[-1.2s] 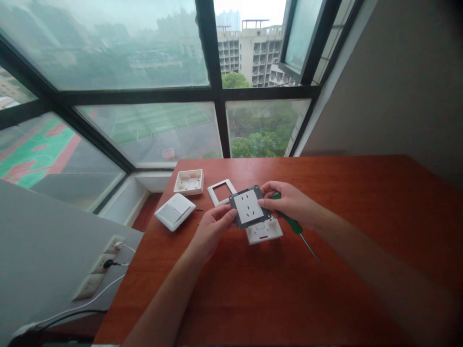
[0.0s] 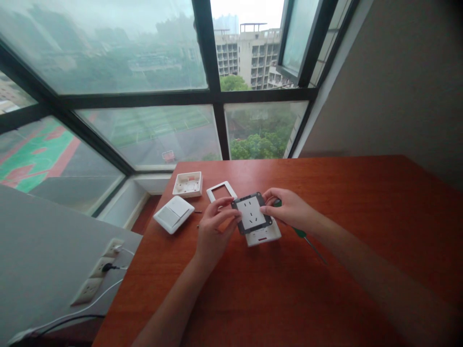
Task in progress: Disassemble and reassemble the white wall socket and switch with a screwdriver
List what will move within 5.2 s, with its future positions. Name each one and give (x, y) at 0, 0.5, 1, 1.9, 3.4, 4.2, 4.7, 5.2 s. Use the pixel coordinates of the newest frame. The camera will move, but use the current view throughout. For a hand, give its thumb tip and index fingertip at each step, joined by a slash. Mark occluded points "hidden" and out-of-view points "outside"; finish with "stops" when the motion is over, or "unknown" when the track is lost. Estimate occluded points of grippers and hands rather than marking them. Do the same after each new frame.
grey and white socket module: (251, 213) (252, 214) (253, 214) (249, 209) (239, 225) (235, 223) stops
white square mounting box: (263, 230) (263, 230) (263, 230) (263, 230) (271, 215) (222, 173) (218, 175) (218, 175)
green-handled screwdriver: (302, 234) (304, 236) (302, 233) (297, 235) (306, 216) (256, 188) hidden hidden
left hand: (239, 217)/(242, 215) (238, 219)/(241, 218) (238, 222)/(242, 219) (231, 212)/(231, 205) (230, 226)/(230, 228) (220, 222)/(220, 209) (205, 227)/(208, 226) (200, 232)/(202, 227)
right hand: (261, 211)/(262, 205) (262, 212)/(263, 207) (262, 211)/(262, 207) (259, 207)/(259, 203) (283, 208)/(275, 203) (230, 170)/(232, 171) (231, 182)/(232, 176) (232, 194)/(229, 189)

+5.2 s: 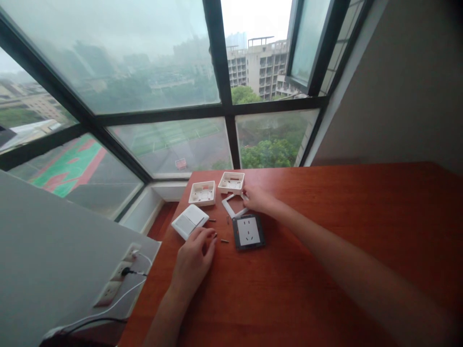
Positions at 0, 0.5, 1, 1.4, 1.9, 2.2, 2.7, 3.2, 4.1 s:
grey and white socket module: (248, 231) (248, 231) (249, 232) (265, 234) (272, 239) stops
white socket faceplate frame: (237, 204) (249, 208) (265, 208) (285, 215) (281, 244) (281, 246) (285, 245) (276, 238) (275, 240)
left hand: (215, 240)/(217, 234) (217, 236)/(220, 234) (245, 253)/(244, 221) (254, 249)/(258, 222) (273, 266)/(268, 226) (267, 260)/(268, 225) (267, 261)/(269, 224) (269, 267)/(266, 221) (274, 264)/(268, 226)
right hand: (245, 202)/(241, 197) (250, 201)/(246, 199) (267, 203)/(267, 200) (282, 209)/(284, 211) (282, 225)/(281, 226) (283, 232)/(278, 226) (288, 231)/(285, 228) (281, 226)/(277, 223) (284, 232)/(276, 220)

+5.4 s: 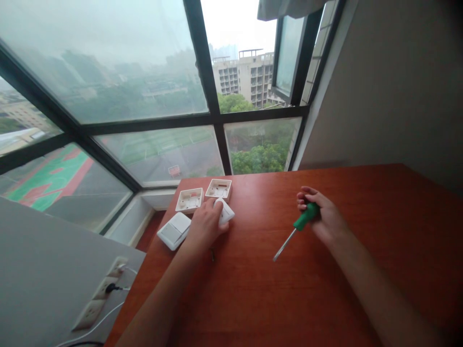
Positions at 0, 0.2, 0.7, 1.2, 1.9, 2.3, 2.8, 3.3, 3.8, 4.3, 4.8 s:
green-handled screwdriver: (298, 226) (292, 226) (283, 234) (253, 204) (237, 210) stops
left hand: (224, 221)/(222, 212) (225, 221)/(223, 211) (222, 220)/(218, 212) (240, 227)/(242, 223) (281, 254)/(286, 244) (277, 247)/(281, 246) stops
right hand: (304, 197)/(305, 191) (302, 199)/(304, 198) (295, 216)/(296, 223) (251, 225)/(248, 221) (258, 224)/(249, 216) (279, 223)/(276, 229) (277, 224)/(274, 229) stops

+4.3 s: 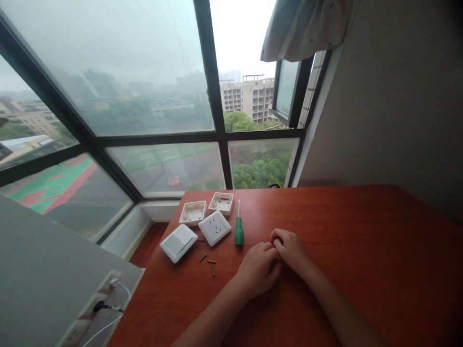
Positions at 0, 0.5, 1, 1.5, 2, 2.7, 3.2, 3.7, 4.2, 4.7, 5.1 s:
green-handled screwdriver: (239, 224) (239, 224) (239, 224) (239, 224) (239, 224) (239, 224) (239, 224) (239, 224) (239, 224) (276, 233) (282, 232)
left hand: (277, 267)/(281, 264) (277, 267)/(280, 264) (276, 267)/(280, 265) (276, 267)/(280, 265) (276, 267)/(280, 265) (276, 267)/(280, 265) (276, 267)/(279, 265) (273, 284)/(275, 281) (268, 279)/(276, 274) (264, 267)/(265, 268) (232, 208)/(229, 207)
right hand: (277, 240)/(273, 245) (276, 241)/(273, 245) (276, 241)/(271, 245) (276, 241)/(272, 245) (277, 241)/(272, 244) (277, 241)/(272, 244) (277, 241)/(272, 244) (270, 238)/(266, 241) (233, 231)/(238, 225) (278, 232)/(275, 239) (278, 233)/(279, 239)

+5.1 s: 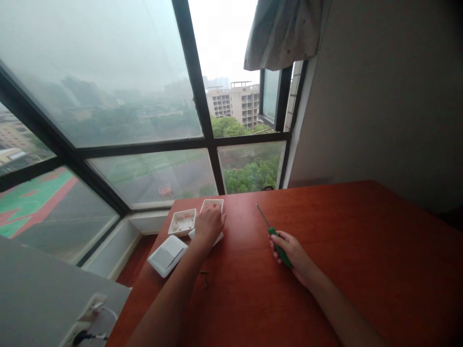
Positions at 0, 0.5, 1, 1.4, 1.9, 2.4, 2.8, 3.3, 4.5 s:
grey and white socket module: (206, 236) (206, 236) (206, 236) (206, 236) (206, 236) (210, 232) (220, 238) (254, 249) (244, 246)
white socket faceplate frame: (205, 236) (205, 236) (205, 236) (205, 236) (205, 236) (210, 232) (220, 238) (255, 249) (244, 246)
white square mounting box: (212, 209) (240, 217) (266, 256) (264, 259) stops
green-handled screwdriver: (273, 235) (283, 231) (275, 232) (273, 233) (276, 232) (277, 231) (276, 231) (279, 230) (273, 233)
left hand: (224, 214)/(221, 213) (249, 223)/(247, 226) (273, 265)/(274, 258) (248, 259)/(249, 242) (246, 253)/(244, 236) (217, 244)/(211, 221) (224, 247)/(221, 226) (254, 268)/(260, 233) (246, 261)/(247, 230)

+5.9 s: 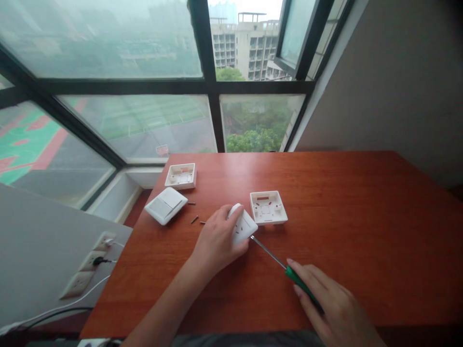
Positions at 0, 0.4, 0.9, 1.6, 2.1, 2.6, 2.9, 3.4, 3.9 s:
grey and white socket module: (242, 226) (242, 225) (243, 226) (239, 226) (239, 226) (240, 224) (250, 211) (263, 208) (263, 208)
white socket faceplate frame: (242, 226) (242, 225) (243, 224) (217, 192) stops
green-handled screwdriver: (289, 272) (290, 271) (286, 272) (287, 276) (296, 268) (301, 217) (282, 200) (278, 199) (278, 201)
left hand: (244, 238)/(245, 209) (244, 239)/(246, 210) (243, 238)/(248, 210) (226, 199)/(221, 177) (230, 200)/(227, 183) (238, 236)/(242, 207) (255, 227)/(254, 194) (268, 230)/(270, 195) (266, 222)/(266, 197)
right hand: (301, 291)/(289, 265) (301, 290)/(290, 264) (293, 287)/(282, 264) (293, 287)/(282, 269) (303, 279)/(293, 262) (305, 223)/(299, 213) (282, 209)/(282, 198) (278, 210)/(275, 198) (277, 211)/(275, 200)

